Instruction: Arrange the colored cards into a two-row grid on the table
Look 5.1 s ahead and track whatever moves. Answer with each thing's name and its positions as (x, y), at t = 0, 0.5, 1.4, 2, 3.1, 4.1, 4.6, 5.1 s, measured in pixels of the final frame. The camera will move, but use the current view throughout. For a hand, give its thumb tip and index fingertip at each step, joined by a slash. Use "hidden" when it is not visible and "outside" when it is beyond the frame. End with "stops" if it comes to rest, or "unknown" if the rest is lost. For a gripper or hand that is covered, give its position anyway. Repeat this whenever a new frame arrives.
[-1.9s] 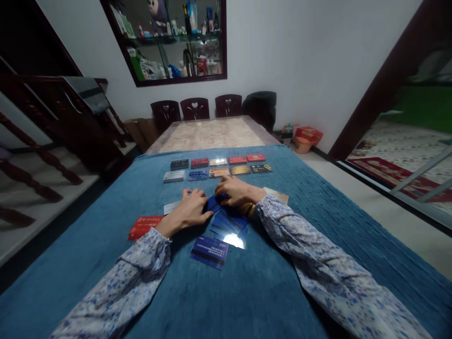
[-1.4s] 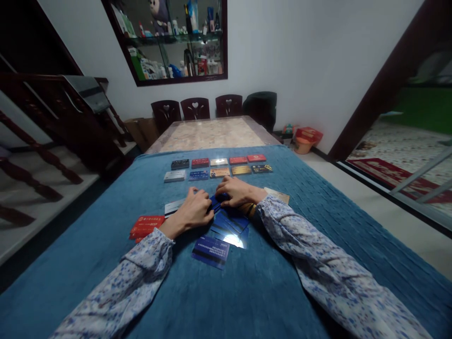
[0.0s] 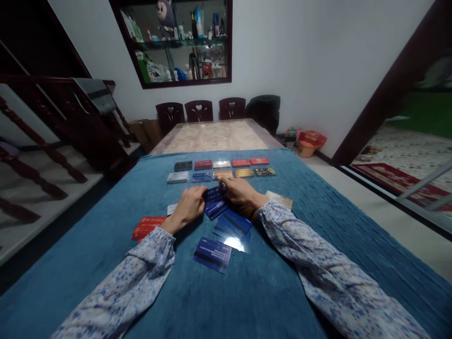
dark blue card: (214, 193) (214, 193) (211, 191) (205, 188) (200, 177) stops
left hand: (200, 199)/(208, 192) (201, 199)/(209, 191) (201, 199)/(205, 187) (195, 196)/(200, 187) (190, 183)/(196, 180) (191, 184)/(194, 182) (190, 184)/(194, 182) (191, 184)/(197, 179)
right hand: (227, 195)/(219, 185) (226, 194)/(219, 185) (224, 195)/(216, 182) (218, 194)/(214, 183) (209, 184)/(209, 177) stops

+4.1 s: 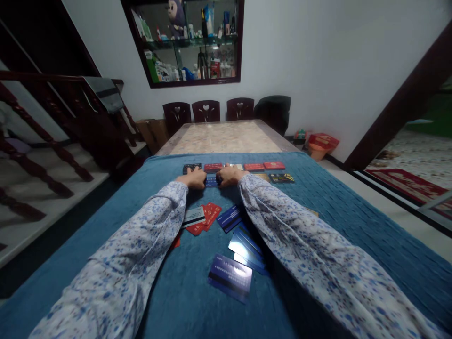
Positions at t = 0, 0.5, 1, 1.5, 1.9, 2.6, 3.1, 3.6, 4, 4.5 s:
silver card: (193, 217) (193, 217) (193, 217) (193, 217) (193, 221) (192, 230) (189, 230) (191, 232) (188, 223) (188, 218)
left hand: (200, 187)/(204, 185) (200, 187)/(204, 185) (201, 187)/(207, 183) (201, 190)/(209, 187) (204, 201)/(212, 196) (187, 223)/(191, 218) (185, 225)/(191, 220) (187, 226)/(191, 226) (182, 218)/(191, 212) (180, 216)/(188, 205)
right hand: (221, 187)/(218, 182) (221, 186)/(218, 181) (221, 187)/(219, 180) (224, 187)/(218, 179) (225, 195)/(218, 186) (206, 213)/(202, 207) (204, 226)/(202, 217) (204, 227)/(202, 217) (204, 212)/(201, 212) (206, 210)/(197, 203)

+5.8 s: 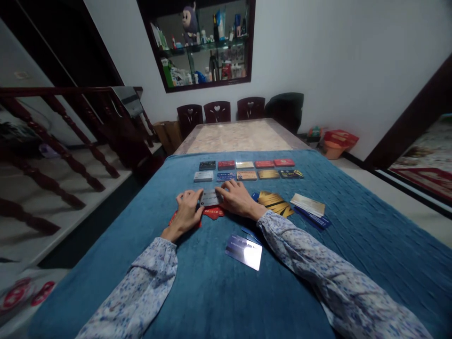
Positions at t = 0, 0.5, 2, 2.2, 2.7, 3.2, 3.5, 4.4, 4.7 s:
silver card: (210, 199) (208, 195) (203, 174) stops
left hand: (201, 206)/(203, 191) (198, 205)/(203, 193) (196, 181)/(200, 178) (196, 181)/(200, 179) (195, 181)/(200, 180) (194, 181)/(199, 174) (194, 185)/(198, 178) (186, 208)/(190, 201) (177, 217)/(181, 207)
right hand: (220, 202)/(215, 190) (218, 203)/(217, 191) (213, 179)/(213, 177) (213, 179)/(213, 177) (214, 179)/(213, 177) (214, 178)/(213, 174) (218, 182)/(214, 176) (205, 205)/(201, 199) (197, 214)/(196, 208)

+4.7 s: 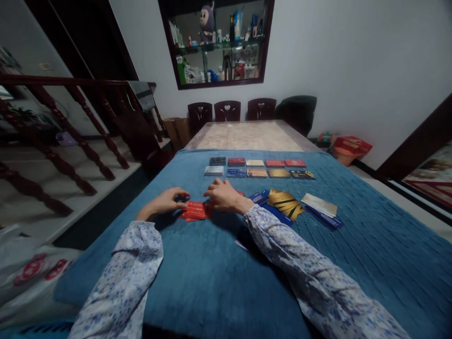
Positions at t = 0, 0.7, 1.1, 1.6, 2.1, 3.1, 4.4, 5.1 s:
red card: (195, 210) (195, 208) (196, 203) (198, 203) (199, 203) (205, 197) (242, 187) (262, 174)
left hand: (187, 206)/(191, 198) (190, 210)/(195, 202) (191, 207)/(197, 199) (192, 206)/(198, 198) (195, 206)/(199, 197) (198, 205)/(199, 197) (230, 195)/(234, 186) (251, 180)/(252, 176)
right hand: (207, 205)/(206, 199) (205, 213)/(207, 208) (205, 212)/(207, 202) (204, 213)/(209, 204) (210, 211)/(211, 201) (216, 206)/(216, 195) (251, 198)/(250, 187) (271, 183)/(271, 176)

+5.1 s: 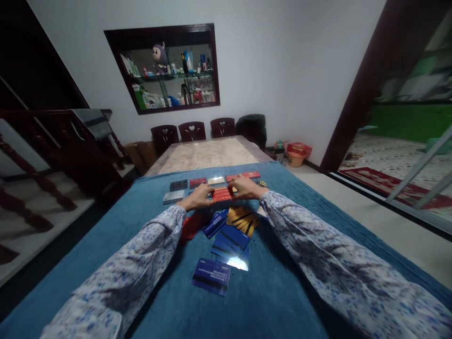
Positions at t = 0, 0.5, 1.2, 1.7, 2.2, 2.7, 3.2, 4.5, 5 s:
red card: (222, 195) (229, 185) (234, 177) (233, 176) (233, 177) (234, 177) (234, 177) (232, 181) (232, 181)
left hand: (214, 202)/(214, 197) (225, 192)/(221, 189) (227, 183)/(227, 181) (227, 182)/(227, 181) (227, 183)/(227, 182) (228, 183)/(227, 182) (228, 183)/(227, 182) (213, 184)/(216, 188) (195, 199)/(199, 203)
right hand: (232, 201)/(231, 195) (237, 190)/(237, 185) (243, 182)/(240, 178) (242, 181)/(239, 178) (242, 181)/(239, 179) (242, 184)/(240, 179) (242, 183)/(240, 179) (235, 179)/(232, 180) (222, 192)/(219, 194)

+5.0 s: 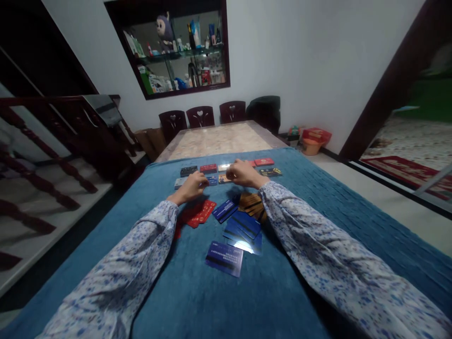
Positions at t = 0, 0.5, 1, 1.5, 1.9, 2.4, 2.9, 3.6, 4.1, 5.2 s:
red card: hidden (169, 234) (169, 234) (165, 234) (165, 234) (166, 232) (172, 224) (178, 221) (185, 216) (222, 195)
left hand: (205, 184)/(209, 189) (185, 205)/(188, 208) (163, 218)/(169, 220) (155, 242)/(161, 228) (154, 244)/(162, 229) (158, 243)/(162, 229) (164, 233)/(170, 221) (171, 230)/(175, 218) (178, 226)/(182, 214) (214, 202)/(215, 196)
right hand: (233, 178)/(229, 180) (218, 191)/(214, 194) (192, 210)/(192, 211) (173, 244)/(180, 226) (174, 243)/(180, 229) (176, 239)/(179, 228) (183, 226)/(186, 219) (189, 227)/(191, 215) (196, 224)/(196, 211) (232, 205)/(233, 194)

